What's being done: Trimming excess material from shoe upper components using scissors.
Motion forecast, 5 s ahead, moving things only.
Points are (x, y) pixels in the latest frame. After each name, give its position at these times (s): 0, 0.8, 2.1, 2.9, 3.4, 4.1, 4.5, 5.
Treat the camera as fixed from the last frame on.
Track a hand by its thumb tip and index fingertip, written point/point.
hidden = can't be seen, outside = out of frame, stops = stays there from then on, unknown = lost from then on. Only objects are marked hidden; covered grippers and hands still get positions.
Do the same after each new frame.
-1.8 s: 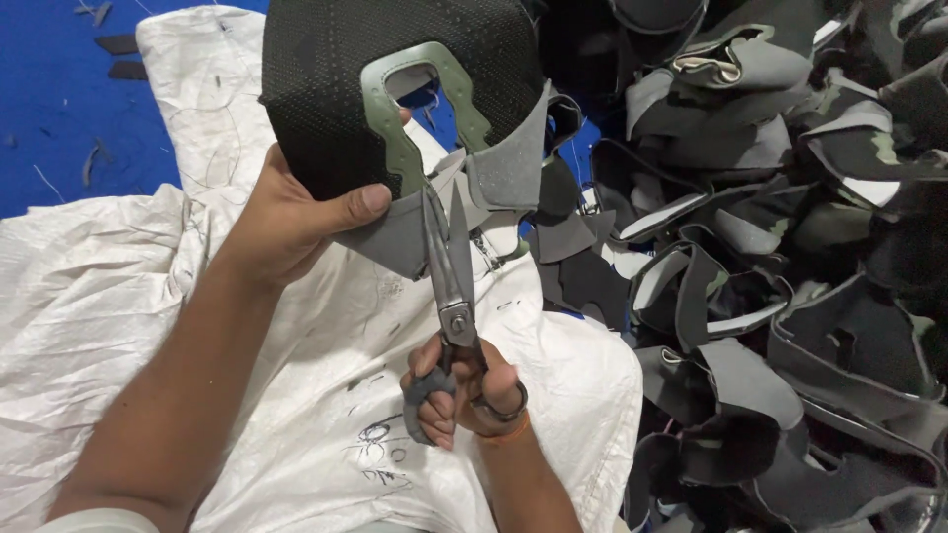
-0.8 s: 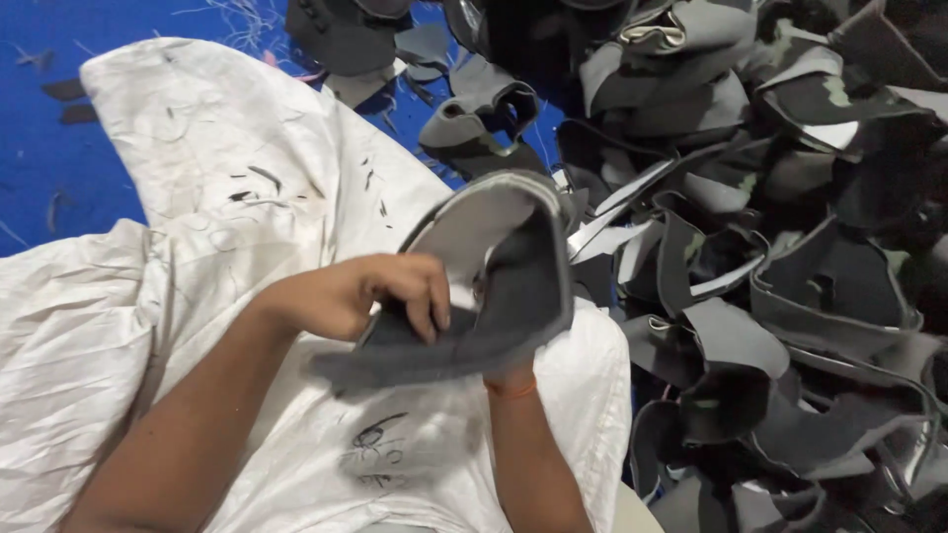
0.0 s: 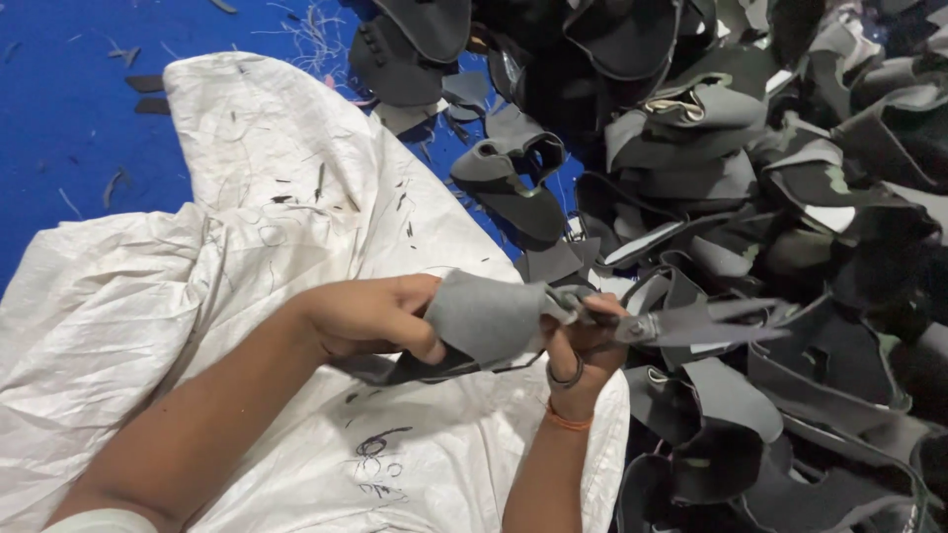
large metal scissors: (640, 329) (639, 345) (474, 352) (488, 360) (537, 331) (603, 286) (604, 296) (600, 288)
black and grey shoe upper: (471, 326) (435, 205) (465, 241) (427, 226) (426, 226) (495, 264) (499, 258) (504, 252)
left hand: (439, 355)/(483, 324) (411, 208)/(441, 203) (393, 201)/(452, 172) (373, 202)/(426, 174) (366, 196)/(417, 169) (413, 209)/(378, 165) (486, 294)/(491, 275) (418, 242)/(423, 259)
right hand: (545, 316)/(586, 300) (558, 351)/(590, 324) (479, 413)/(438, 399) (490, 429)/(452, 411) (480, 390)/(481, 361) (538, 321)/(546, 274) (524, 313)/(546, 274) (541, 302)/(566, 276)

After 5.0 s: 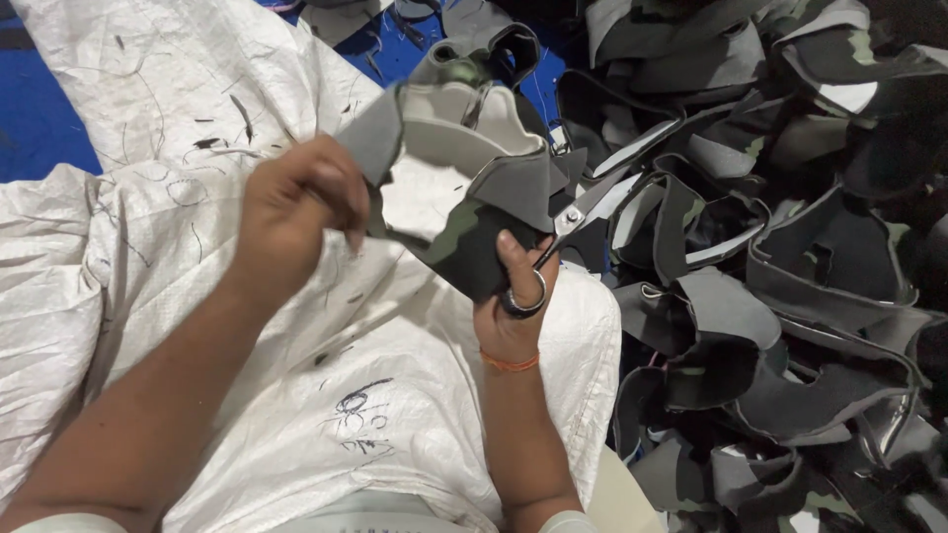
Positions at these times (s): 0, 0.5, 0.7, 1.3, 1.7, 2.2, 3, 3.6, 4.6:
large metal scissors: (569, 219) (567, 217) (560, 208) (538, 227) (569, 218) (560, 231) (456, 232) (378, 269) (558, 213)
black and grey shoe upper: (452, 190) (448, 210) (446, 223) (416, 167) (420, 178) (418, 181) (376, 134) (303, 86) (411, 239)
left hand: (347, 190)/(355, 210) (398, 205)/(409, 194) (382, 257)/(393, 238) (435, 236)/(417, 235) (429, 258)/(420, 256) (427, 240)/(425, 229) (407, 212)/(382, 166) (343, 164)/(310, 105) (422, 298)/(454, 252)
right hand: (503, 243)/(529, 209) (502, 243)/(516, 201) (497, 238)/(512, 203) (467, 254)/(519, 195) (486, 238)/(516, 208) (478, 232)/(498, 214) (406, 268)/(421, 233) (424, 340)/(361, 304) (484, 253)/(505, 200)

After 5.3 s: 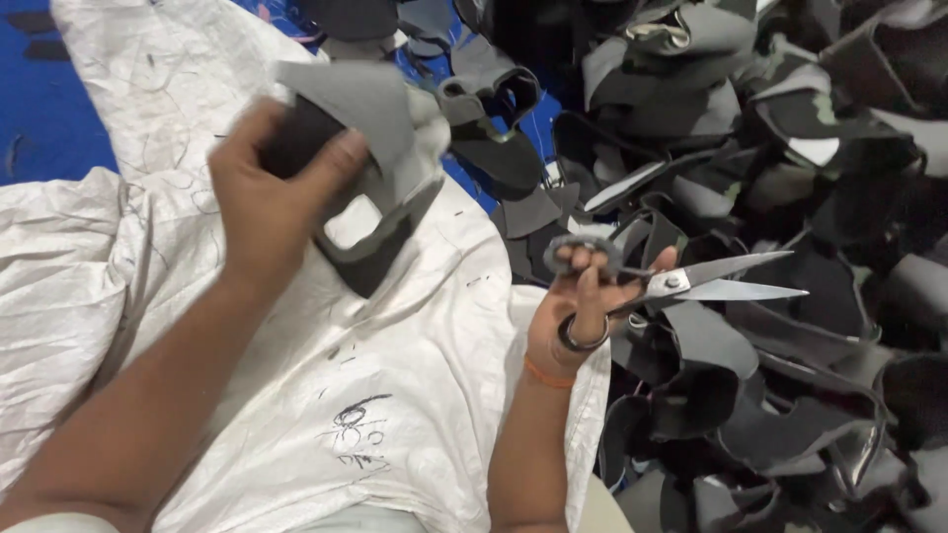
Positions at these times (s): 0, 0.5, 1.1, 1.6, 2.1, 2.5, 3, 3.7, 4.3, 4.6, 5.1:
large metal scissors: (668, 283) (522, 273) (559, 277) (565, 292) (407, 302) (423, 293) (427, 288) (430, 289) stops
black and grey shoe upper: (360, 170) (412, 299) (428, 274) (419, 236) (388, 181) (399, 184) (408, 175) (411, 172) (422, 173) (416, 171) (412, 173)
left hand: (386, 165)/(358, 144) (395, 242)/(428, 282) (405, 337)/(436, 294) (409, 230)/(419, 212) (318, 173)/(341, 164) (360, 198)/(371, 177) (354, 202)/(368, 186) (357, 200)/(367, 173) (360, 205)/(381, 184) (356, 203)/(374, 190) (364, 206)/(371, 175)
right hand: (584, 272)/(664, 251) (463, 297)/(507, 251) (467, 296)/(509, 254) (472, 297)/(518, 262) (407, 378)/(378, 300) (379, 346)/(413, 279) (383, 338)/(419, 271) (391, 336)/(430, 264) (404, 321)/(433, 267) (408, 312)/(429, 264) (404, 315)/(428, 279)

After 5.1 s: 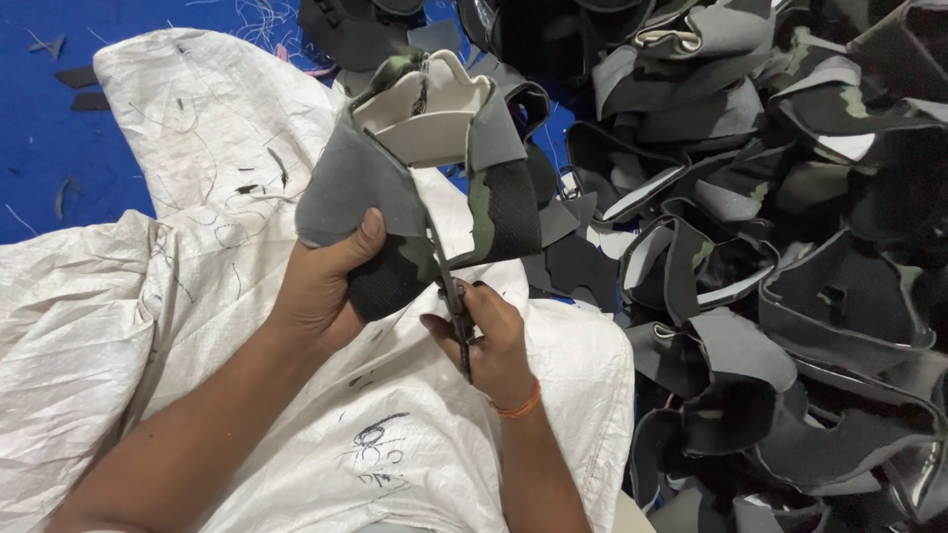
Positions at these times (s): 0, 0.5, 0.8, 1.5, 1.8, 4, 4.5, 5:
large metal scissors: (453, 296) (550, 270) (596, 275) (568, 229) hidden hidden (498, 242) (466, 254)
black and grey shoe upper: (422, 181) (460, 277) (471, 280) (482, 322) (508, 300) hidden hidden hidden
black and grey shoe upper: (526, 118) (526, 118) (526, 118) (526, 118) (526, 118) (370, 334) (411, 233) (420, 222)
left hand: (376, 216)/(383, 185) (465, 278)/(456, 266) (333, 141)/(343, 176) (413, 263)/(424, 250) (331, 189)/(353, 194) (351, 288)/(328, 279) (312, 266)/(327, 254) (322, 262)/(334, 245)
right hand: (423, 320)/(444, 284) (472, 295)/(500, 257) (513, 303)/(533, 261) (554, 280)/(546, 272) (576, 278)/(559, 271) unknown

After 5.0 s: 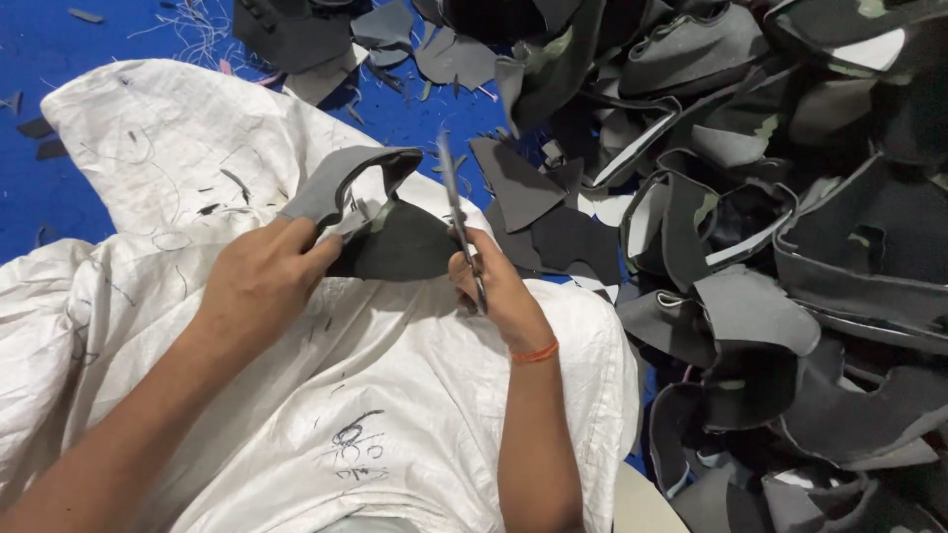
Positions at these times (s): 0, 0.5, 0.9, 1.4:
large metal scissors: (464, 237) (498, 193) (498, 212) (475, 190)
black and grey shoe upper: (367, 219) (280, 147) (415, 231) (385, 241)
left hand: (321, 266)/(328, 248) (237, 193)/(238, 192) (390, 294)/(395, 294) (318, 285)/(338, 278)
right hand: (450, 256)/(446, 236) (461, 240)/(475, 189) (444, 251)/(472, 212) (424, 260)/(442, 223)

